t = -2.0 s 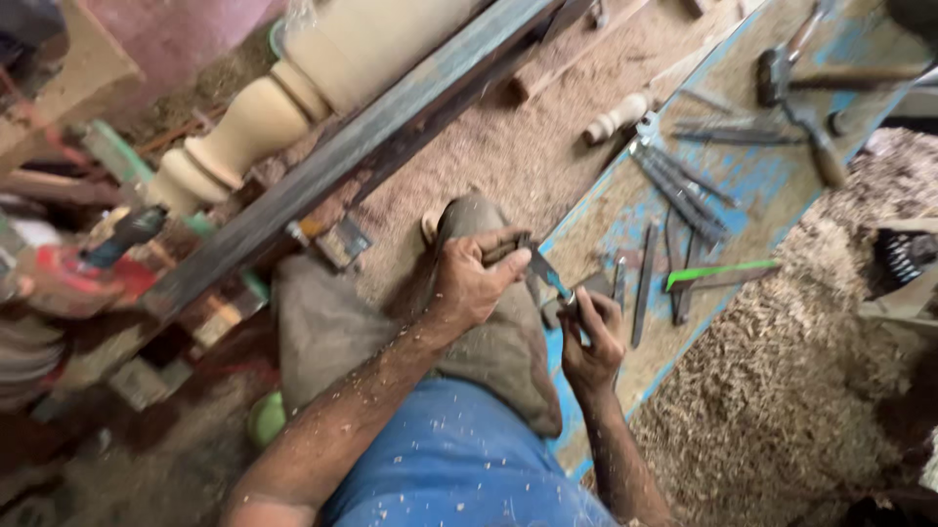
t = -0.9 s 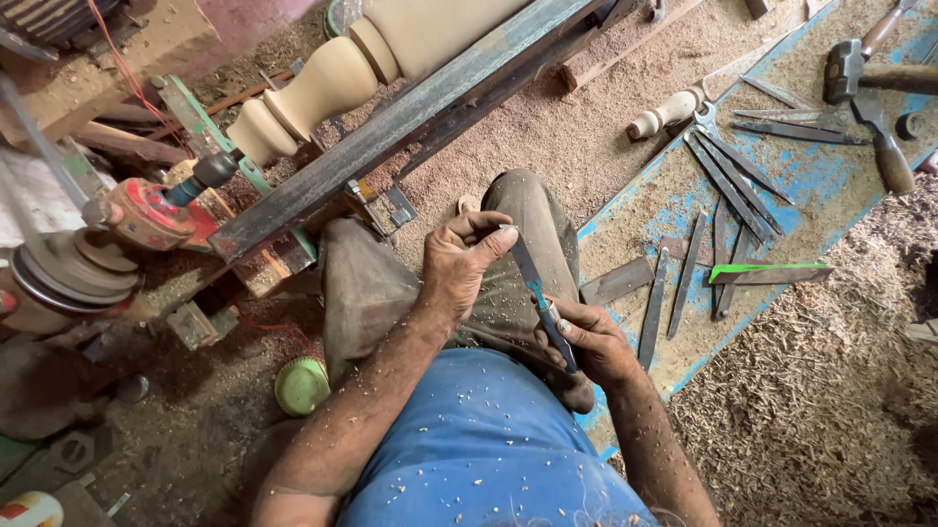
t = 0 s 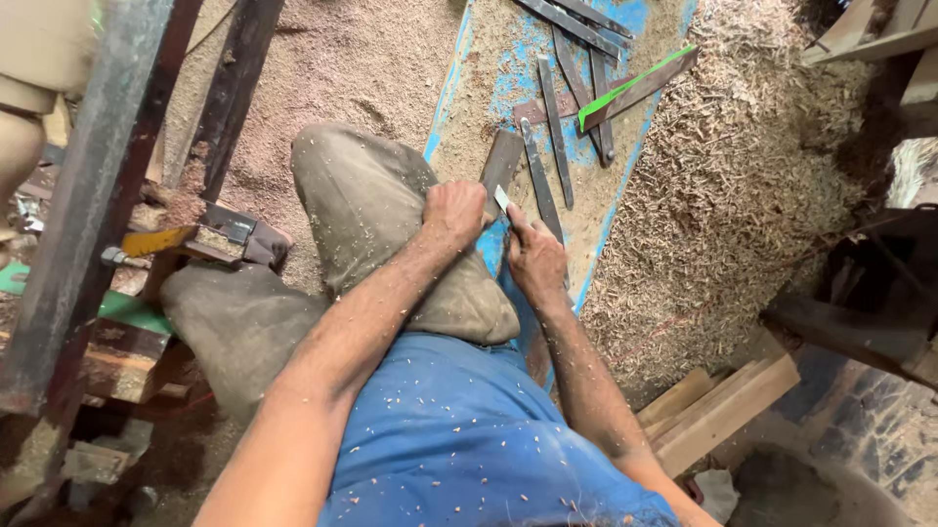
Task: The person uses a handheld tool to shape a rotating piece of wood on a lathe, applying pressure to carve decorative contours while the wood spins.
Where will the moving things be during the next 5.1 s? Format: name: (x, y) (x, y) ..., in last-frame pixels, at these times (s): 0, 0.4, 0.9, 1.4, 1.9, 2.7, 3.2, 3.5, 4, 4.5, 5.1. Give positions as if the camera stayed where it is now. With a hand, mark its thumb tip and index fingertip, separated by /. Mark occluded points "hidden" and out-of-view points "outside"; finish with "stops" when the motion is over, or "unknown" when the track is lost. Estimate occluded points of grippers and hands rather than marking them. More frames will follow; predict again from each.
flat steel turning chisel with blue neck: (516, 222) (519, 231) (520, 220) (519, 138) (513, 210) (509, 204) (519, 190) (514, 211) (530, 138) (529, 160) (514, 188)
left hand: (485, 218)/(470, 209) (486, 251)/(507, 203) (487, 214)/(472, 193) (481, 209)/(473, 204) (482, 198)/(469, 180) (483, 211)/(463, 197) (458, 156)/(455, 157) (476, 207)/(464, 186) (477, 209)/(463, 202) (477, 209)/(455, 191) (475, 190)/(452, 167)
right hand: (510, 231)/(510, 206) (518, 234)/(515, 207) (518, 213)/(513, 195) (518, 151)/(523, 151) (510, 207)/(513, 189) (505, 207)/(502, 184) (519, 196)/(513, 185) (530, 219)/(511, 204) (528, 166)/(519, 147) (535, 167)/(526, 142) (518, 194)/(508, 163)

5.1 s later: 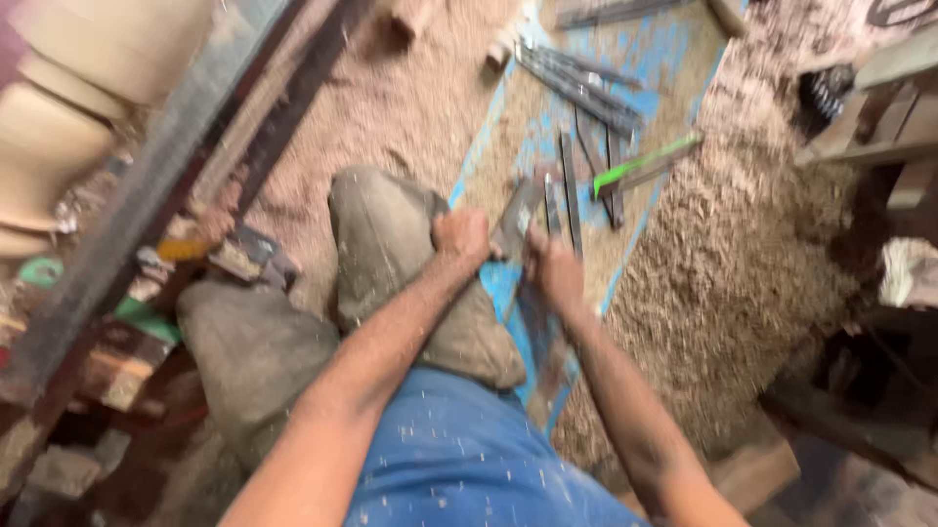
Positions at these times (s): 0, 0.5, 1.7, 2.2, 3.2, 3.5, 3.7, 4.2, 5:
flat steel turning chisel with blue neck: (532, 247) (551, 186) (484, 277) (431, 280) (239, 231) (226, 225) (224, 218) (232, 213) (251, 171)
left hand: (496, 246)/(477, 223) (497, 248)/(479, 231) (458, 235)/(452, 250) (389, 259)/(390, 248) (237, 250)/(194, 179) (232, 244)/(187, 172) (218, 240)/(185, 169) (189, 227)/(179, 168) (193, 217)/(191, 152)
right hand: (535, 254)/(529, 225) (547, 210)/(551, 199) (467, 269)/(473, 246) (425, 287)/(424, 261) (244, 271)/(240, 212) (229, 261)/(225, 207) (236, 257)/(222, 200) (255, 246)/(240, 197) (280, 191)/(250, 164)

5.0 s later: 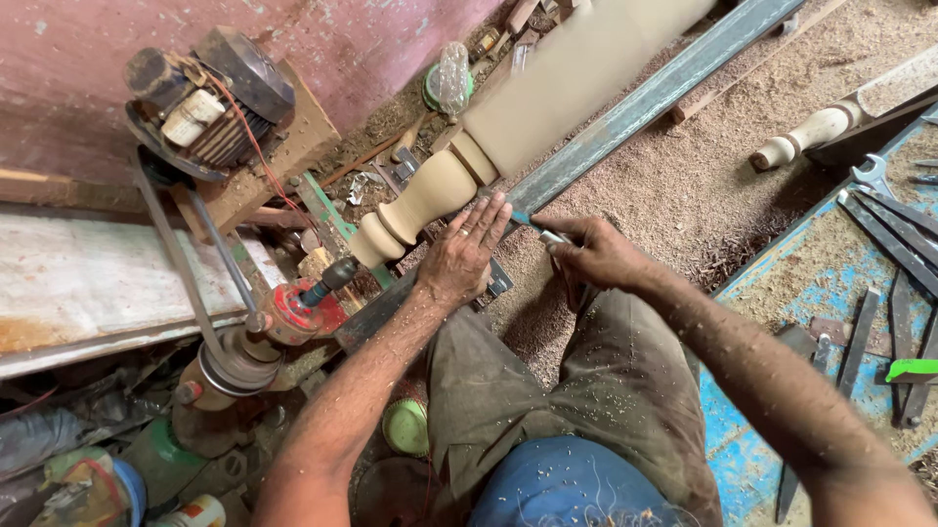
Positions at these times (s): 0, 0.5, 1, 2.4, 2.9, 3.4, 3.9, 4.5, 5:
flat steel turning chisel with blue neck: (533, 227) (554, 226) (553, 204) (513, 247) (503, 250) (499, 253) (530, 239) (510, 241) (524, 235)
left hand: (476, 250)/(501, 206) (497, 259)/(528, 206) (486, 226)/(527, 195) (491, 248)/(509, 214) (492, 236)/(504, 218) (499, 237)/(500, 224) (502, 230)/(516, 210) (489, 235)/(504, 213) (484, 239)/(508, 205)
right hand: (553, 248)/(534, 221) (567, 250)/(554, 212) (573, 222)/(556, 196) (511, 284)/(521, 241) (498, 282)/(505, 239) (486, 288)/(500, 246) (542, 276)/(537, 230) (512, 279)/(516, 237) (532, 266)/(527, 226)

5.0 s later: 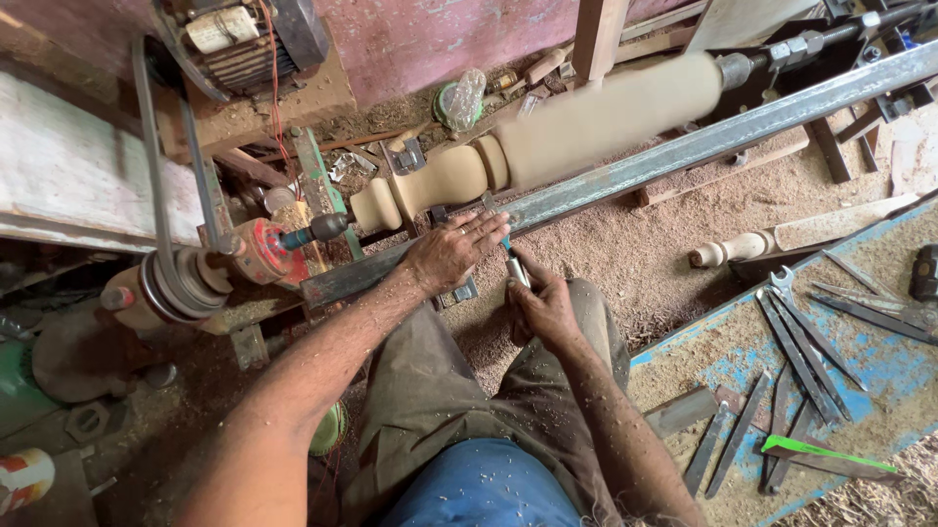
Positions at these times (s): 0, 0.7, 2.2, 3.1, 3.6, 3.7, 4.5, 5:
flat steel turning chisel with blue neck: (511, 256) (540, 231) (545, 235) (542, 236) (541, 236) stops
left hand: (472, 248)/(507, 224) (483, 235)/(526, 213) (501, 231)/(528, 219) stops
right hand: (511, 286)/(516, 249) (551, 246)/(540, 222) (552, 249)/(549, 229) (548, 252)/(549, 232) (543, 253)/(545, 232) (543, 255)/(545, 234) (537, 254)/(539, 233) (534, 255)/(537, 234)

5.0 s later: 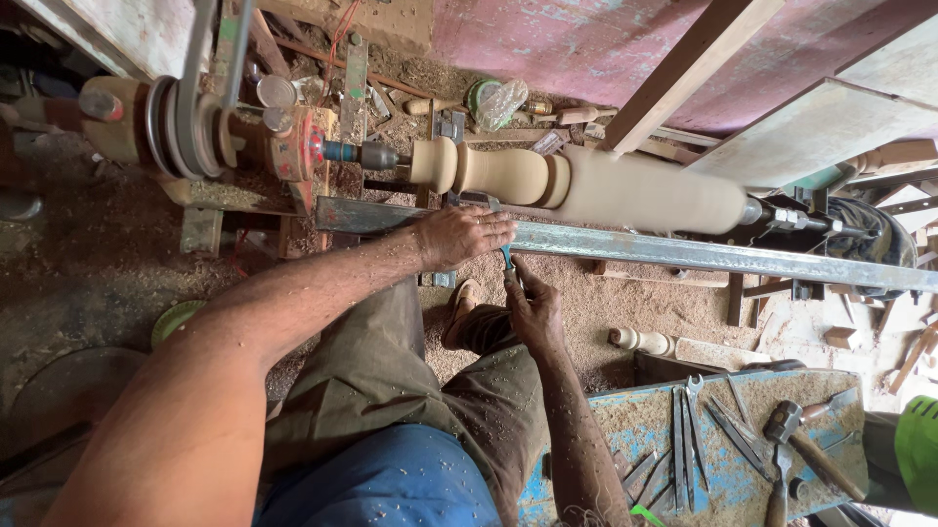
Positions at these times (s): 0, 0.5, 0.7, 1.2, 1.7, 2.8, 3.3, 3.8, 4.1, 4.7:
flat steel turning chisel with blue neck: (509, 261) (508, 261) (509, 261) (509, 260) (509, 259) (530, 269) (518, 266) (514, 268) (511, 262) (502, 262)
right hand: (506, 278)/(513, 259) (508, 277)/(513, 258) (507, 277)/(512, 257) (507, 275)/(510, 255) (507, 273)/(511, 254) (533, 285)/(537, 265) (522, 284)/(526, 263) (518, 284)/(524, 264) (514, 281)/(518, 262) (503, 286)/(508, 268)

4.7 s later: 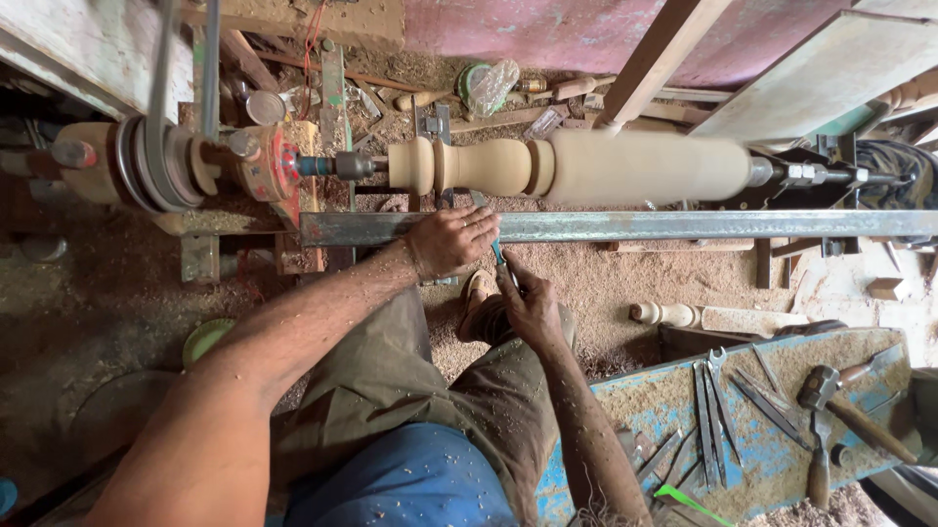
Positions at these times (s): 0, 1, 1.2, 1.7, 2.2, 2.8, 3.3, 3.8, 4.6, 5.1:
flat steel turning chisel with blue neck: (500, 256) (524, 254) (521, 257) (516, 254) (511, 254) (496, 245) (504, 249) (498, 256) (480, 263) (476, 261)
left hand: (489, 246)/(493, 230) (493, 241)/(512, 231) (494, 240)/(510, 233) (496, 239)/(506, 231) (495, 237)/(501, 229) (482, 236)/(493, 222) (470, 239)/(498, 223) (475, 245)/(492, 228) (427, 236)/(474, 238) (421, 237)/(471, 239)
right hand: (503, 281)/(507, 262) (530, 269)/(531, 249) (527, 274)/(530, 254) (519, 271)/(522, 251) (511, 270)/(517, 252) (498, 269)/(505, 246) (506, 266)/(511, 245) (498, 273)/(505, 249) (482, 286)/(488, 259) (480, 286)/(484, 258)

